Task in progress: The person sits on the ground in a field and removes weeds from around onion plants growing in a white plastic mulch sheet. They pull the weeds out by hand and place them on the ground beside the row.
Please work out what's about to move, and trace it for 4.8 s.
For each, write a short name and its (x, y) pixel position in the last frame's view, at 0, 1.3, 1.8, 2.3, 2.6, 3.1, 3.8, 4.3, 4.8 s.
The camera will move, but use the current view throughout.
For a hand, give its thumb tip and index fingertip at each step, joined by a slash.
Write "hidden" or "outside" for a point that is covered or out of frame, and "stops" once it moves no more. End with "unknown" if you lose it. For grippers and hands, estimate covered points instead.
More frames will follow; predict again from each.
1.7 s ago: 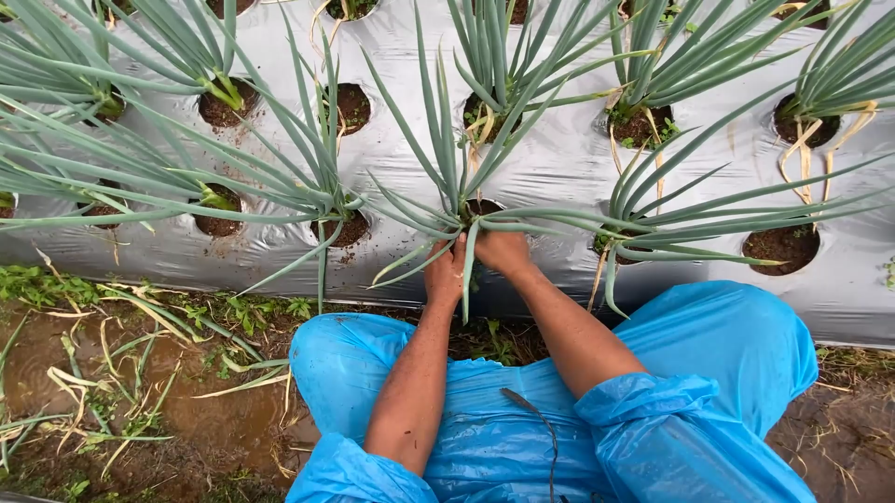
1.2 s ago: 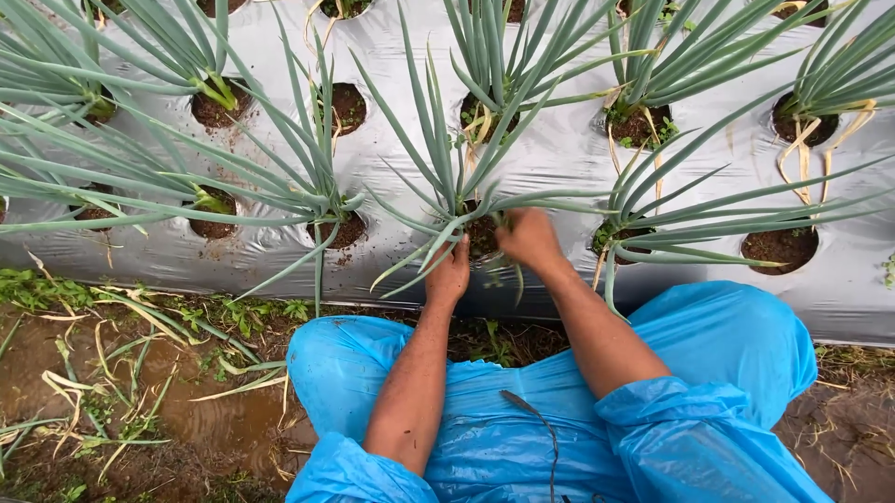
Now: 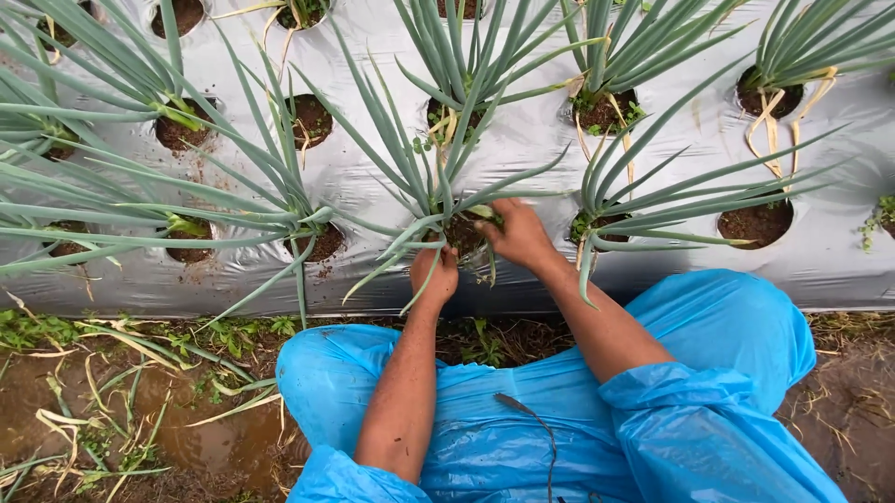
bunch of weeds and wilted leaves: (485, 218) (596, 271) (601, 279) (594, 262) (609, 268) (607, 267) (664, 176) (617, 111) (659, 122)
left hand: (451, 248)/(449, 250) (578, 252)/(574, 221) (576, 244)/(586, 219) (573, 250)/(575, 248) (587, 303)/(579, 302) (577, 263)/(565, 234) (568, 202)/(554, 179) (567, 186)/(552, 162) (568, 182)/(553, 161)
right hand: (481, 230)/(488, 216) (592, 260)/(606, 263) (596, 254)/(606, 273) (594, 270)/(601, 246) (627, 250)/(624, 247) (622, 224)/(619, 209) (660, 182)/(660, 169) (611, 110)/(612, 100) (669, 106)/(669, 100)

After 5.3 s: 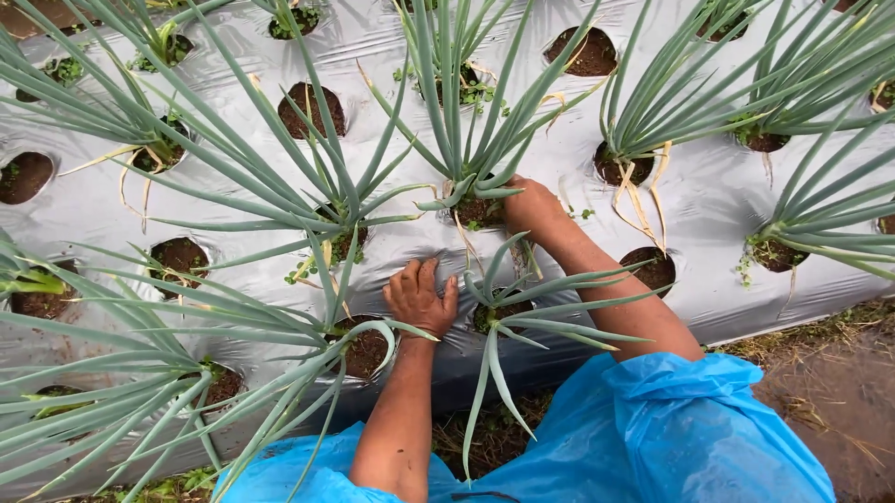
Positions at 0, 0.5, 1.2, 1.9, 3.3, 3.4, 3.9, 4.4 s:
bunch of weeds and wilted leaves: (520, 243) (517, 223) (472, 229) (461, 235) (516, 186) (519, 183) (512, 187) (502, 205)
right hand: (500, 216)/(504, 196) (508, 201)/(512, 193) (480, 225)/(469, 220) (459, 211)/(458, 212) (504, 173)/(506, 166) (503, 173)/(504, 157) (492, 171)/(500, 156) (481, 199)/(487, 192)

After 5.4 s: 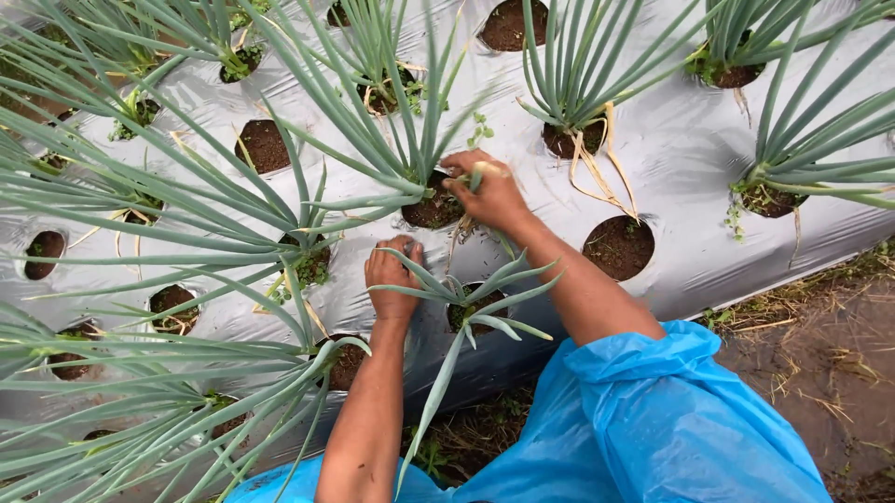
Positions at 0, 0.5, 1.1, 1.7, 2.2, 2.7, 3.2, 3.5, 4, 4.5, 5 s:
bunch of weeds and wilted leaves: (477, 179) (442, 196) (435, 200) (570, 268) (718, 382) hidden hidden hidden hidden hidden hidden
long dry yellow onion leaves: (598, 168) (598, 168) (598, 168) (598, 168) (598, 168) (598, 168) (584, 133) (594, 138) (595, 177) (599, 162) (589, 188)
left hand: (417, 246)/(409, 243) (424, 238)/(413, 234) (423, 239)/(413, 236) (424, 241)/(418, 235) (417, 287)/(415, 280) (421, 272)/(410, 275) (437, 351)/(435, 313) (556, 413)/(547, 383) (600, 185)/(605, 139) (587, 194)/(589, 179) (583, 177)/(590, 171)
right hand: (451, 182)/(442, 165) (433, 194)/(436, 185) (449, 202)/(448, 207) (550, 280)/(551, 269) (707, 388)/(713, 364) (595, 141)/(637, 103) (569, 145)/(586, 150) (582, 145)/(584, 152) (593, 176)/(590, 181) (610, 174)/(598, 181) (598, 200)/(610, 212)

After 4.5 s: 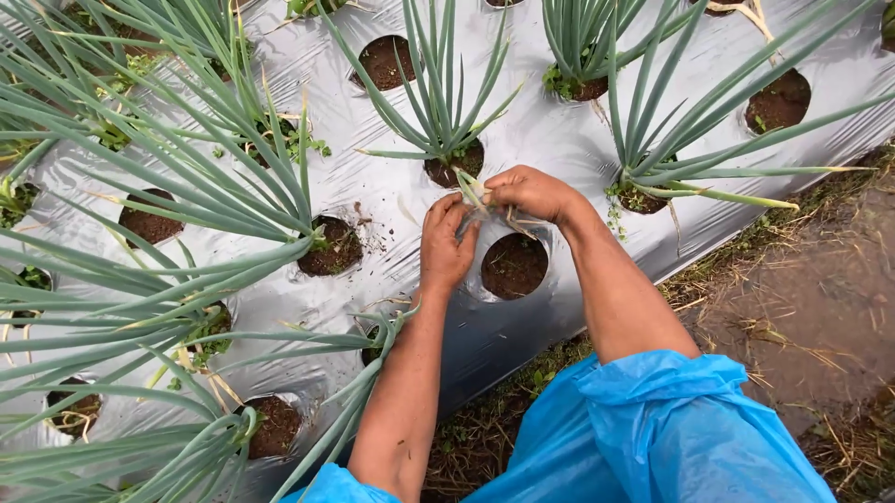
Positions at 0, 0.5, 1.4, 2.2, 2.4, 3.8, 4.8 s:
long dry yellow onion leaves: (475, 193) (472, 218) (451, 210) (450, 214) (450, 213) (448, 213) (453, 219)
small bunch of weeds and leaf scraps: hidden hidden (496, 203) (514, 212) (509, 214) (499, 203) (522, 216)
left hand: (475, 222)/(473, 208) (468, 207)/(473, 200) (458, 201)/(454, 200) (456, 203)/(452, 202) (458, 201)/(453, 200) (457, 202)/(453, 202) (463, 214)/(461, 209)
right hand: (492, 200)/(483, 208) (485, 227)/(499, 237) (455, 146)/(466, 140) (473, 150)/(470, 141) (466, 142)/(473, 145) (491, 142)/(481, 136) (540, 231)/(527, 227)

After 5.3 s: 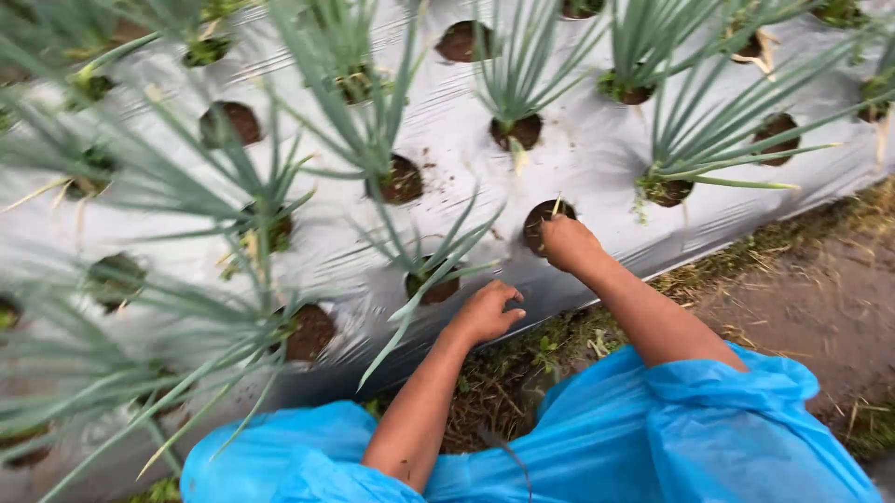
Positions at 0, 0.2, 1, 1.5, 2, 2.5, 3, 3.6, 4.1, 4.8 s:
small bunch of weeds and leaf scraps: (554, 212) (494, 291) (355, 337) hidden hidden hidden hidden hidden hidden hidden
wilted yellow-green onion leaves: hidden hidden (254, 243) (254, 243) (254, 243) (257, 248) (294, 254) (269, 245) (286, 262) (294, 254)
left hand: (522, 314)/(520, 304) (474, 352)/(467, 347) (320, 393)/(310, 350) (226, 393)/(234, 367) (208, 293)/(204, 265) (246, 258)/(244, 238) (229, 271)/(242, 256) (221, 257)/(234, 245) (217, 259)/(230, 252) (227, 272)/(230, 256)
right hand: (550, 244)/(552, 243) (493, 312)/(491, 311) (376, 330)/(370, 316) (300, 251)/(307, 246) (283, 229)/(286, 230) (270, 238)/(281, 235) (284, 237)/(284, 241) (257, 230)/(242, 227) (268, 242)/(267, 250) (262, 244)/(248, 224)

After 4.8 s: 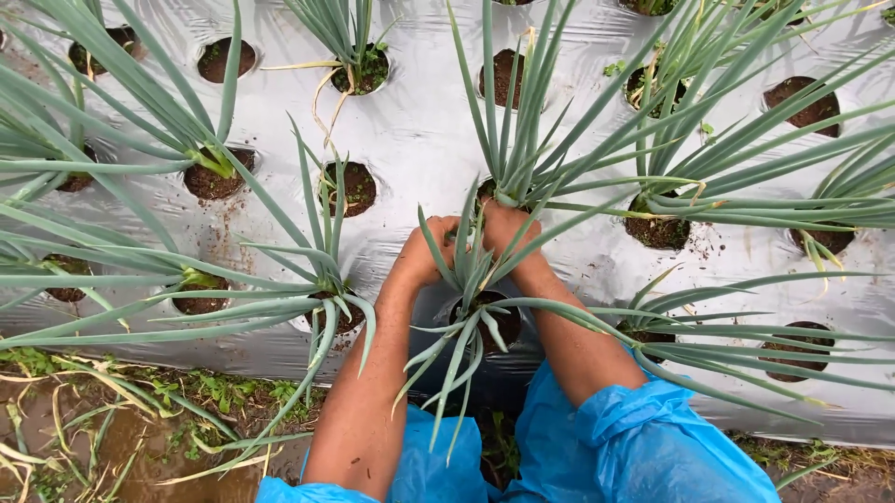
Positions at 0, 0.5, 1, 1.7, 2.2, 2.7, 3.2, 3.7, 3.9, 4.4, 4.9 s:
wilted yellow-green onion leaves: (519, 248) (533, 247) (492, 231) (537, 265) (539, 259) (538, 256) (538, 257) (534, 257) (534, 256) (534, 267) (535, 269)
left hand: (473, 246)/(474, 228) (466, 249)/(467, 243) (468, 247)/(473, 242) (466, 237)/(468, 233) (490, 207)/(492, 198) (484, 181)/(483, 182) (510, 176)/(517, 155) (466, 195)/(463, 196) (470, 201)/(465, 181) (495, 201)/(489, 203) (504, 219)/(486, 205)
right hand: (492, 222)/(483, 194) (536, 249)/(539, 242) (487, 231)/(483, 213) (555, 220)/(559, 224) (556, 233)/(563, 214) (565, 221)/(560, 196) (564, 212)/(553, 192) (563, 210)/(552, 199) (565, 218)/(557, 201) (540, 230)/(543, 214) (548, 225)/(545, 213)

